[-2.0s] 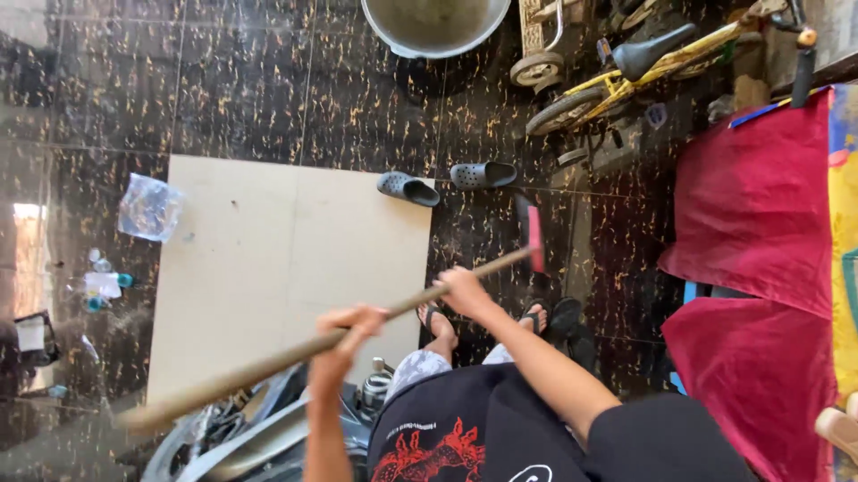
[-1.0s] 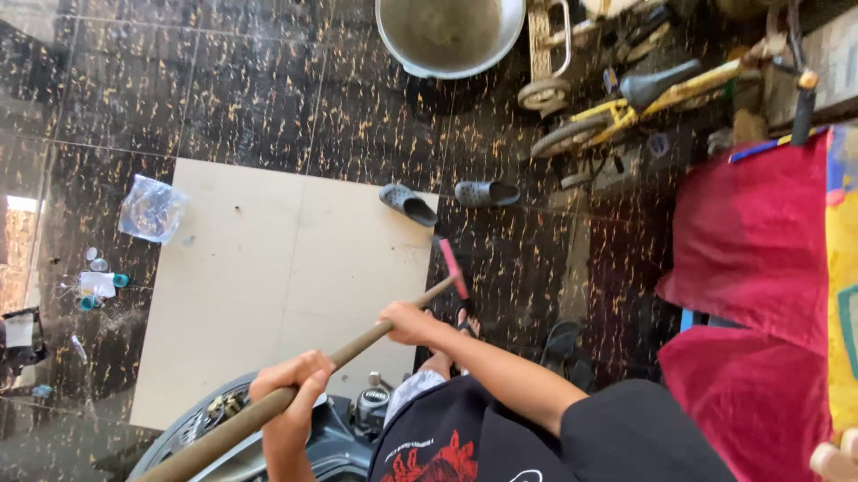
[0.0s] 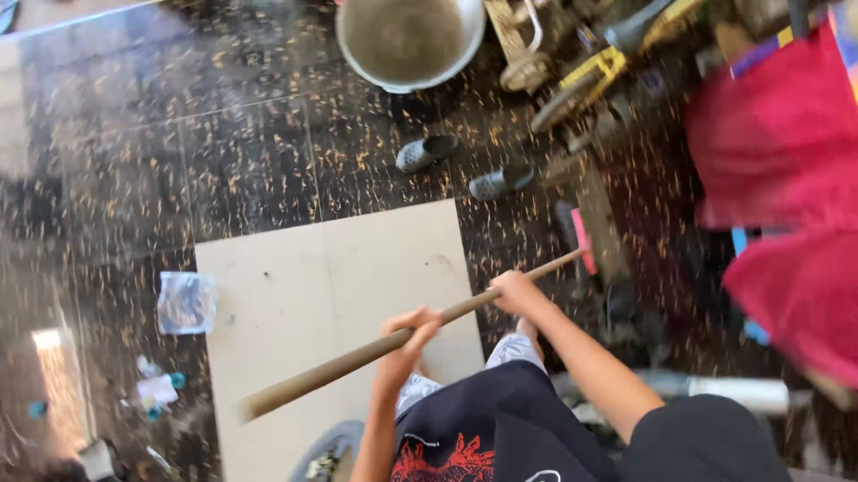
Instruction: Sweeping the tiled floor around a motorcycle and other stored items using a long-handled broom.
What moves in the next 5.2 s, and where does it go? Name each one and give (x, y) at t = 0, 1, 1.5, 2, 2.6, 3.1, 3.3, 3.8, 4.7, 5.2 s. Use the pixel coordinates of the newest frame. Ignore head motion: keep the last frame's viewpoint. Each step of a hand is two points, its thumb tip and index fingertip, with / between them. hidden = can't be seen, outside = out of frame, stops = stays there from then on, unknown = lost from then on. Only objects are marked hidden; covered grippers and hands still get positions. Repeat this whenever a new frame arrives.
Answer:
long-handled pink broom: (465, 307) (473, 358) (421, 320) (508, 372) (418, 324) (417, 333) (386, 313) (400, 334) (368, 313) (393, 308)
left hand: (432, 325)/(432, 331) (435, 377)/(428, 376) (390, 338)/(379, 340) (474, 386)/(462, 388) (398, 337)/(388, 346) (383, 345)/(382, 350) (350, 323)/(337, 327) (354, 338)/(341, 336) (327, 314)/(313, 315) (339, 325)/(330, 327)
right hand: (490, 297)/(493, 294) (492, 348)/(497, 348) (441, 314)/(440, 310) (523, 364)/(532, 361) (435, 311)/(438, 316) (438, 329)/(441, 327) (413, 309)/(411, 302) (427, 335)/(429, 336) (393, 308)/(397, 309) (426, 304)/(428, 302)

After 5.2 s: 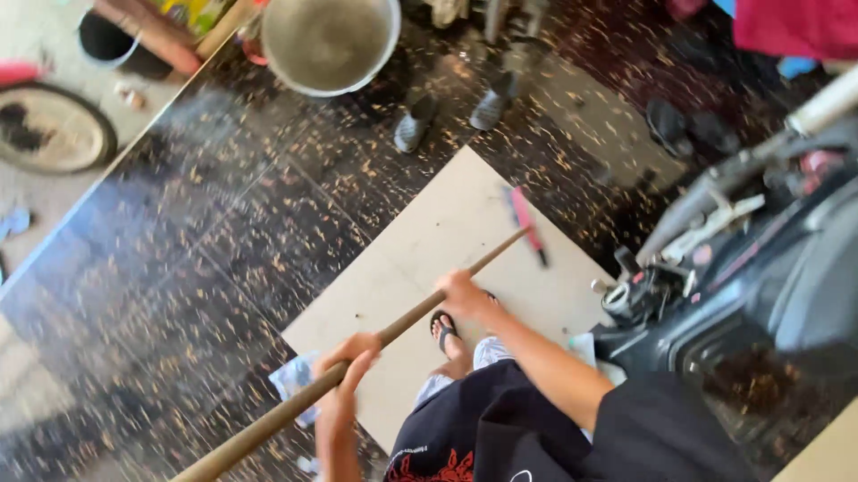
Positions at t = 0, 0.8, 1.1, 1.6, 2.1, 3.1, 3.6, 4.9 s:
long-handled pink broom: (413, 316) (471, 359) (544, 303) (499, 413) (535, 389) (492, 339) (567, 208) (443, 269)
left hand: (376, 351)/(370, 358) (482, 386)/(485, 391) (547, 340)/(545, 333) (528, 441)/(531, 443) (547, 443)/(545, 435) (487, 383)/(487, 375) (568, 219)/(568, 226) (451, 267)/(450, 275)
right hand: (440, 299)/(440, 296) (467, 342)/(473, 340) (541, 287)/(545, 282) (482, 391)/(486, 391) (530, 357)/(532, 354) (495, 315)/(493, 318) (566, 208)/(566, 207) (452, 277)/(454, 268)

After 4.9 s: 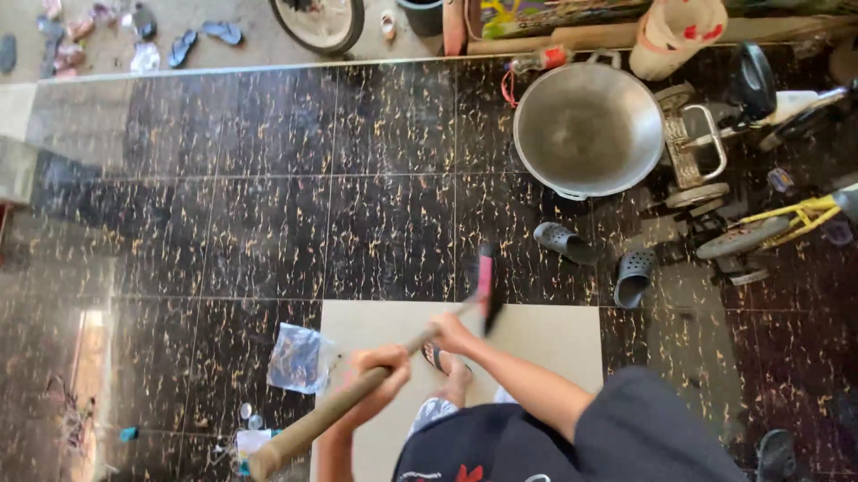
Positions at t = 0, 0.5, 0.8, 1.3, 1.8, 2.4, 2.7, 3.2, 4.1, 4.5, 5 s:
long-handled pink broom: (418, 341) (382, 305) (458, 290) (448, 282) (366, 279) (407, 256) (349, 244) (426, 206) (436, 174) (354, 180) (353, 263)
gray perforated clog: (564, 242) (564, 242) (581, 243) (631, 241) stops
left hand: (410, 369)/(403, 375) (352, 324)/(346, 331) (430, 304)/(425, 311) (424, 292)/(428, 286) (343, 277)/(333, 281) (383, 251)/(387, 252) (329, 224)/(317, 231) (403, 188)/(403, 195) (406, 150)/(407, 155) (347, 148)/(344, 150) (297, 248)/(297, 263)
right hand: (427, 341)/(435, 335) (413, 300)/(411, 298) (483, 289)/(484, 286) (460, 288)/(466, 285) (391, 280)/(395, 281) (424, 266)/(429, 266) (366, 252)/(373, 254) (437, 213)/(442, 214) (452, 197)/(457, 195) (357, 203)/(366, 202) (388, 270)/(392, 270)

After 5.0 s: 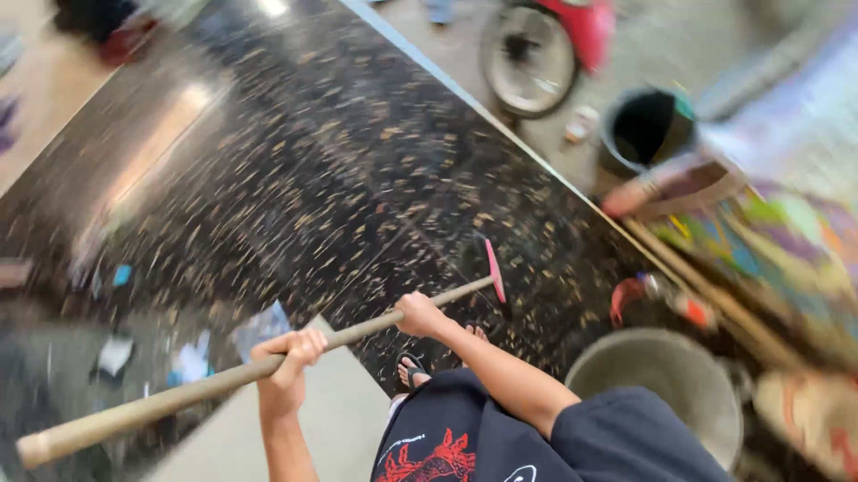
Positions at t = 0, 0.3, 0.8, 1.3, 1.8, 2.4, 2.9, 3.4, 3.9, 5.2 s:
long-handled pink broom: (365, 328) (312, 415) outside outside outside outside outside outside outside outside
left hand: (309, 342)/(298, 364) (208, 469)/outside outside outside outside outside outside outside outside outside
right hand: (398, 317)/(402, 318) (363, 388)/(372, 385) outside outside outside (458, 472)/(457, 472) outside outside outside outside

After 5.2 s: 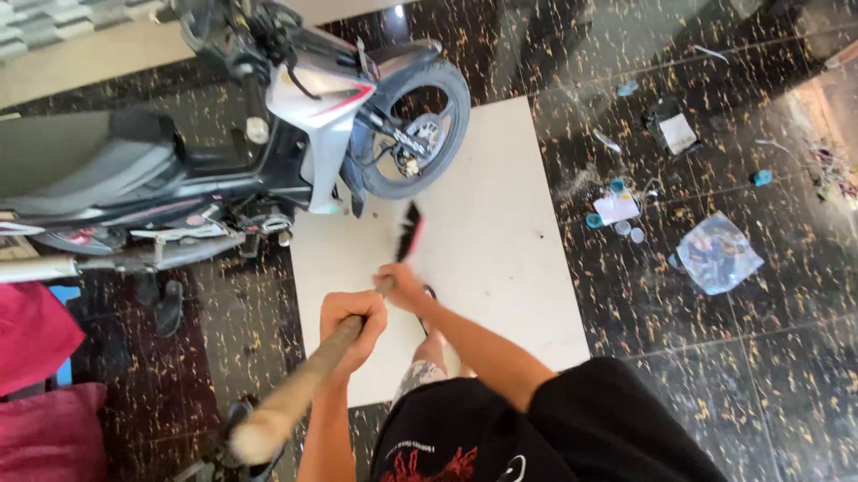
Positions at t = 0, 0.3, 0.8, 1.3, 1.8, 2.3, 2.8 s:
long-handled pink broom: (375, 297) (383, 291) (498, 273) (448, 215) (513, 208) (548, 110) outside
left hand: (386, 310)/(372, 327) (393, 304)/(375, 335) (487, 294)/(475, 298) (451, 216)/(436, 226) (499, 181)/(492, 189) (542, 62)/(530, 71) outside
right hand: (377, 281)/(384, 280) (371, 275)/(379, 279) (500, 257)/(508, 263) (445, 214)/(454, 215) (525, 229)/(526, 224) (553, 142)/(551, 141) (565, 44)/(566, 39)

